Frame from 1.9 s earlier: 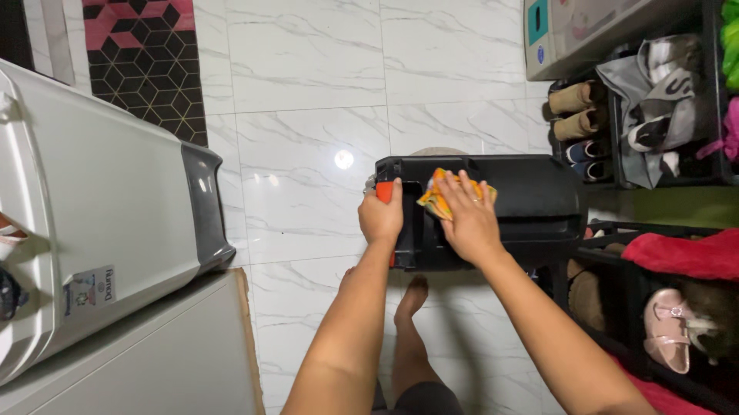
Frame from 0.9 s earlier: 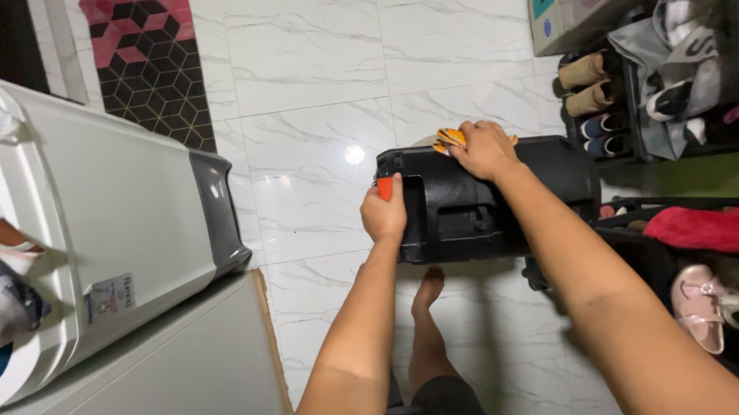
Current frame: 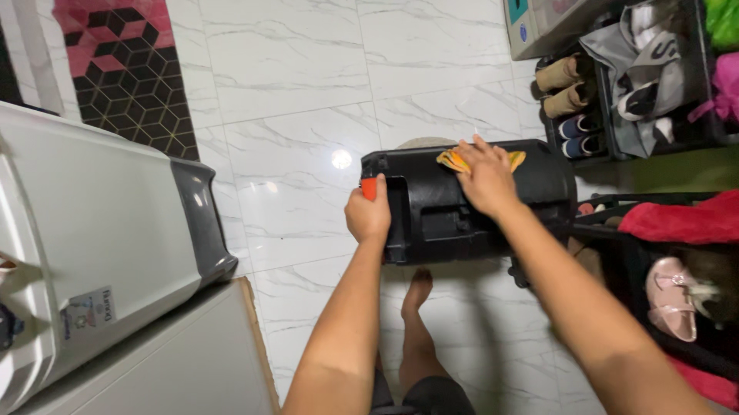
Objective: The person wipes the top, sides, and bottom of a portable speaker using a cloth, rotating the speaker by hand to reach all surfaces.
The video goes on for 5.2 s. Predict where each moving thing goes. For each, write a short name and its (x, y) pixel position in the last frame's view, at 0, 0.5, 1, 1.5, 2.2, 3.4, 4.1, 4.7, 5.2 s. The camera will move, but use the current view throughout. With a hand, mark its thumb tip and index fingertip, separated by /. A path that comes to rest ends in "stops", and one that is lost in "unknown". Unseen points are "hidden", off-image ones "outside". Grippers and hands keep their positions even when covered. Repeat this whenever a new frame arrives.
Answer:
orange patterned cloth: (471, 159) (463, 188) (462, 191) (458, 155) (430, 175) (441, 198) (469, 212) (521, 201) (487, 215)
left hand: (381, 177)/(373, 198) (379, 177)/(373, 197) (379, 176)/(371, 197) (378, 175)/(376, 196) (381, 161)/(376, 185) (375, 153)/(368, 178) (376, 155)/(370, 180) (373, 152)/(365, 177) (372, 150)/(368, 178)
right hand: (460, 174)/(457, 149) (455, 197)/(454, 167) (453, 209)/(453, 174) (435, 150)/(444, 134) (408, 183)/(412, 146) (441, 216)/(442, 195) (434, 213)/(438, 210) (541, 202)/(538, 188) (466, 198)/(466, 199)

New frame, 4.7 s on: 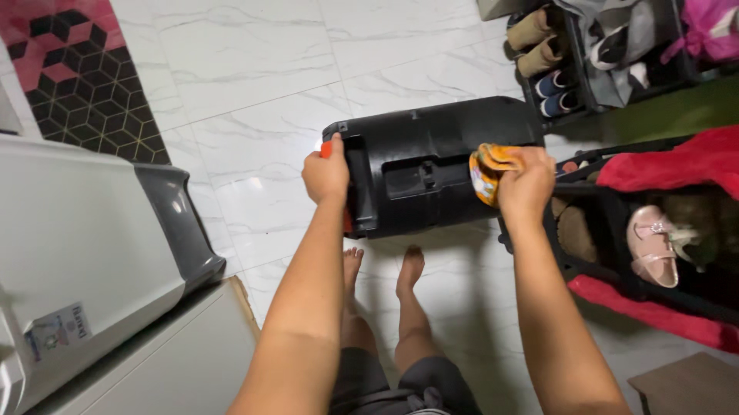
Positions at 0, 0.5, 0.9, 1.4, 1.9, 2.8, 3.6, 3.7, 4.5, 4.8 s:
orange patterned cloth: (493, 171) (463, 189) (497, 160) (474, 177) (478, 166) (390, 194) (424, 181) (428, 179) (411, 199) (482, 158)
right hand: (513, 169)/(509, 154) (440, 173)/(441, 174) (503, 163)/(502, 156) (471, 177)/(473, 168) (487, 174)/(483, 162) (397, 213)/(385, 190) (401, 206)/(417, 172) (413, 197)/(417, 168) (414, 219)/(411, 190) (477, 177)/(492, 149)

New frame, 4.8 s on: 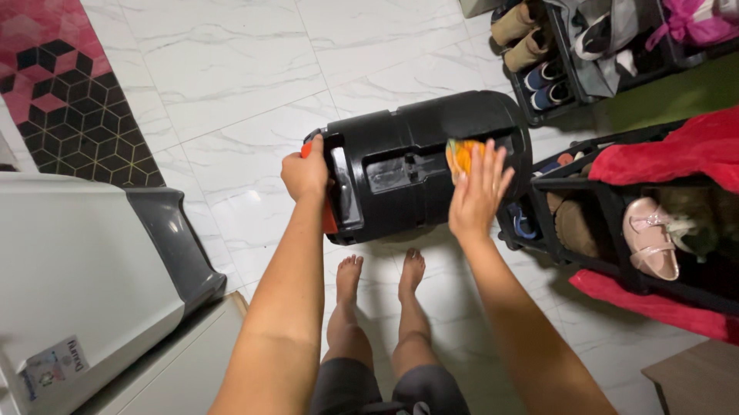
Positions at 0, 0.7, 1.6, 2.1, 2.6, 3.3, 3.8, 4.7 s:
orange patterned cloth: (466, 157) (410, 128) (402, 133) (462, 93) (390, 127) (466, 112) (468, 99) (478, 104)
left hand: (318, 136)/(320, 165) (318, 139)/(317, 164) (321, 138)/(319, 161) (317, 138)/(318, 163) (319, 142)/(316, 165) (474, 198)/(438, 131) (472, 192)/(438, 130) (473, 185)/(440, 125)
right hand: (462, 176)/(475, 147) (411, 147)/(400, 125) (399, 151)/(397, 129) (457, 100)/(469, 85) (400, 140)/(402, 116) (473, 121)/(478, 100) (472, 91)/(477, 90) (480, 89)/(487, 93)

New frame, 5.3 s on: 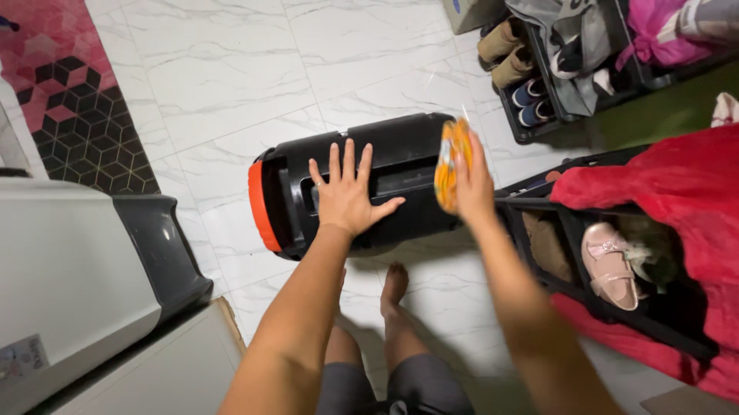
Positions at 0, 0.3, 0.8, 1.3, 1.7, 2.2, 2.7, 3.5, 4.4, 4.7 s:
orange patterned cloth: (453, 165) (451, 179) (436, 164) (448, 207) (438, 151) (442, 197) (394, 205) (447, 218) (492, 232) (465, 214)
left hand: (402, 204)/(367, 146) (401, 197)/(365, 142) (396, 179)/(368, 135) (395, 174)/(365, 131) (396, 172)/(364, 129) (395, 166)/(364, 127) (394, 164)/(365, 127) (398, 170)/(369, 129) stops
right hand: (461, 159)/(471, 134) (460, 181)/(478, 161) (433, 174)/(448, 147) (445, 223)/(454, 200) (438, 166)/(449, 137) (432, 217)/(443, 192) (391, 223)/(390, 203) (444, 225)/(463, 210) (490, 229)/(509, 220) (461, 214)/(477, 205)

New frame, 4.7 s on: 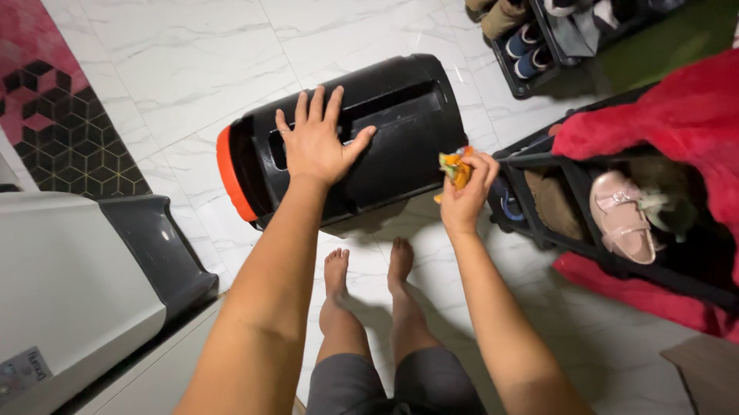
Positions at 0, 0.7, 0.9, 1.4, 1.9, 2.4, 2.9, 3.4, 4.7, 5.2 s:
black portable speaker with orange handle: (343, 143) (338, 143) (337, 143) (337, 142) (335, 143) (334, 147) (338, 150) (334, 151) (349, 175) (357, 174)
orange patterned cloth: (455, 169) (460, 149) (442, 140) (445, 185) (446, 168) (425, 86) (349, 180) (398, 105) (335, 114) (297, 173)
left hand: (372, 131)/(338, 88) (370, 129)/(335, 87) (369, 128)/(334, 86) (368, 129)/(332, 87) (368, 130)/(332, 89) (361, 127)/(332, 92) (337, 119)/(333, 98) (290, 131)/(263, 108) (231, 144)/(246, 171) (239, 141)/(251, 158)
right hand: (451, 170)/(467, 158) (450, 158)/(469, 139) (443, 150)/(455, 126) (443, 192)/(456, 179) (446, 175)/(455, 159) (429, 99)/(433, 66) (349, 190)/(352, 157) (387, 117)/(406, 88) (326, 125)/(342, 86) (268, 214)/(257, 183)

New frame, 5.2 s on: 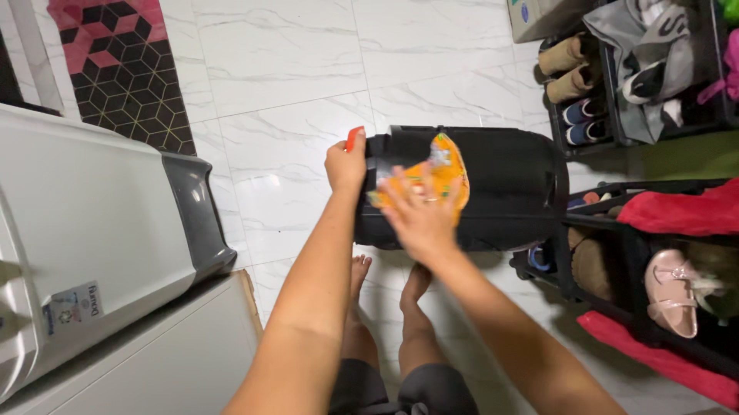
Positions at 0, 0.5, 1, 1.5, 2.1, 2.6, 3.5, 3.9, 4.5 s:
orange patterned cloth: (430, 176) (421, 141) (395, 177) (462, 179) (411, 192) (532, 195) (568, 171) (555, 186) (420, 177)
left hand: (361, 131)/(357, 148) (359, 132)/(359, 150) (360, 130)/(359, 142) (358, 130)/(340, 140) (362, 129)/(352, 136) (367, 130)/(359, 137) (370, 129)/(352, 130) stops
right hand: (389, 206)/(388, 175) (383, 145)/(388, 123) (358, 208)/(365, 195) (437, 188)/(455, 170) (384, 220)/(386, 191) (500, 174)/(545, 169) (583, 154)/(569, 166) (523, 176)/(552, 159) (369, 202)/(376, 171)

